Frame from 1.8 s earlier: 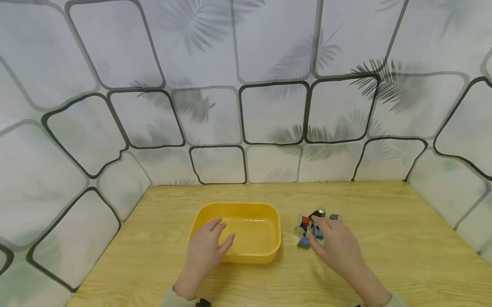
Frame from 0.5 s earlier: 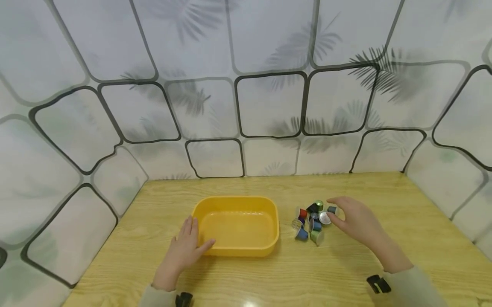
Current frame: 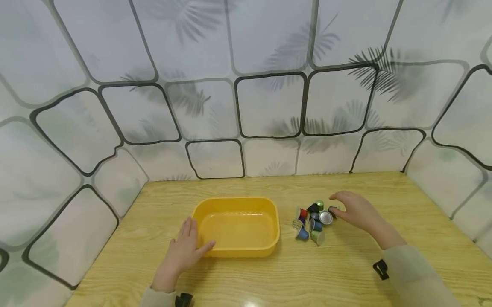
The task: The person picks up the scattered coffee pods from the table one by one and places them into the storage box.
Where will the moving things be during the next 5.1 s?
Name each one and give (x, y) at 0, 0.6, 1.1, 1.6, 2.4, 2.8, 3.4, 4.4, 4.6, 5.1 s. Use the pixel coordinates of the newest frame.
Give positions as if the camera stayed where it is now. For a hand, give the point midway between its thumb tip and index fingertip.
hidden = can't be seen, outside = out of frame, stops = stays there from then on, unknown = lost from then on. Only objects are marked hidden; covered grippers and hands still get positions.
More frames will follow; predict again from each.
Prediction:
dark blue-grey coffee pod: (333, 210) (333, 210) (333, 210) (333, 210) (336, 207) (331, 204) (309, 208) (276, 215) (269, 213) (262, 210)
right hand: (329, 205) (333, 208) (334, 211) (333, 212) (338, 208) (333, 205) (311, 209) (278, 217) (271, 216) (264, 212)

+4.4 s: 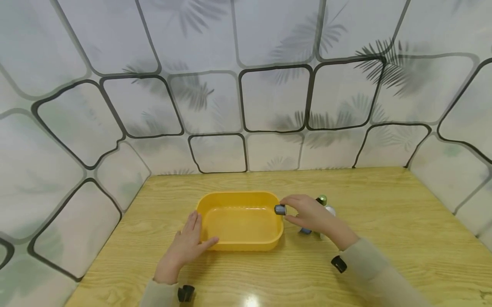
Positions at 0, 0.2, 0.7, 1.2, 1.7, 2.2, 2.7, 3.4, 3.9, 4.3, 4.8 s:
dark blue-grey coffee pod: (281, 210) (275, 209) (267, 205) (258, 199) (253, 191) (244, 187) (233, 189) (223, 193) (218, 197) (215, 203) (214, 209)
right hand: (281, 212) (275, 211) (268, 207) (259, 201) (254, 193) (246, 190) (234, 190) (223, 195) (219, 199) (217, 204) (216, 211)

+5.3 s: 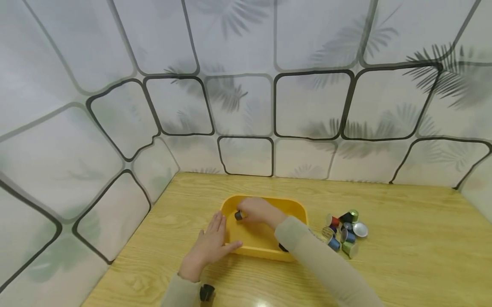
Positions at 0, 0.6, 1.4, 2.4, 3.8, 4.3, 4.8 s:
right hand: (240, 217) (242, 219) (243, 220) (244, 221) (239, 210) (249, 203) (262, 203)

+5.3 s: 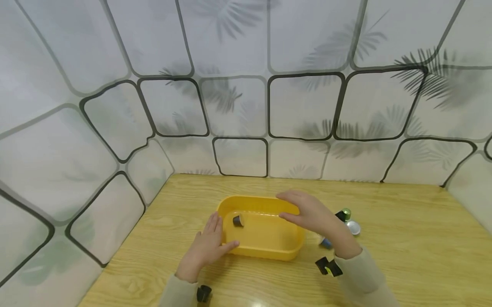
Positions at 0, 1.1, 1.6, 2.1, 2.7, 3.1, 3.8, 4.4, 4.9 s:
right hand: (277, 206) (321, 207) (328, 207) (334, 207) (341, 212) (345, 215) (349, 220) (350, 225) (350, 228)

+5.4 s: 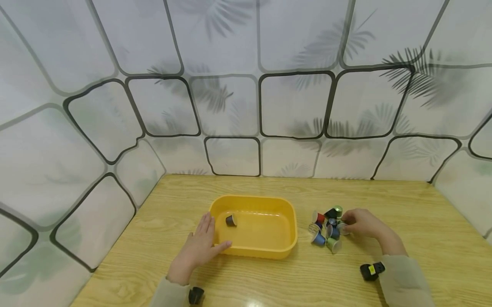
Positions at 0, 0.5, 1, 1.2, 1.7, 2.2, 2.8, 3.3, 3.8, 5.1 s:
light green coffee pod with silver lid: (344, 228) (342, 220) (339, 216) (335, 215) (319, 216) (302, 219) (283, 225) (278, 230) (277, 233) (275, 238)
right hand: (341, 225) (340, 218) (337, 214) (333, 214) (318, 216) (299, 220) (280, 226) (276, 231) (275, 235) (275, 242)

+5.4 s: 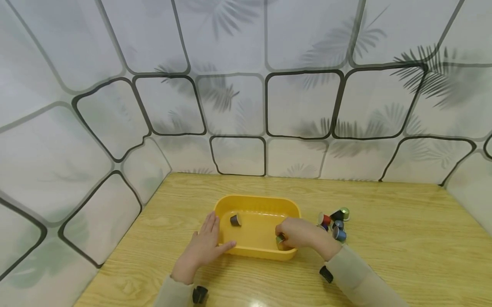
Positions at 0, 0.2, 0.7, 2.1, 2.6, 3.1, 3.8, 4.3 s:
right hand: (281, 244) (282, 243) (283, 243) (284, 242) (283, 241) (280, 232) (290, 222) (306, 220)

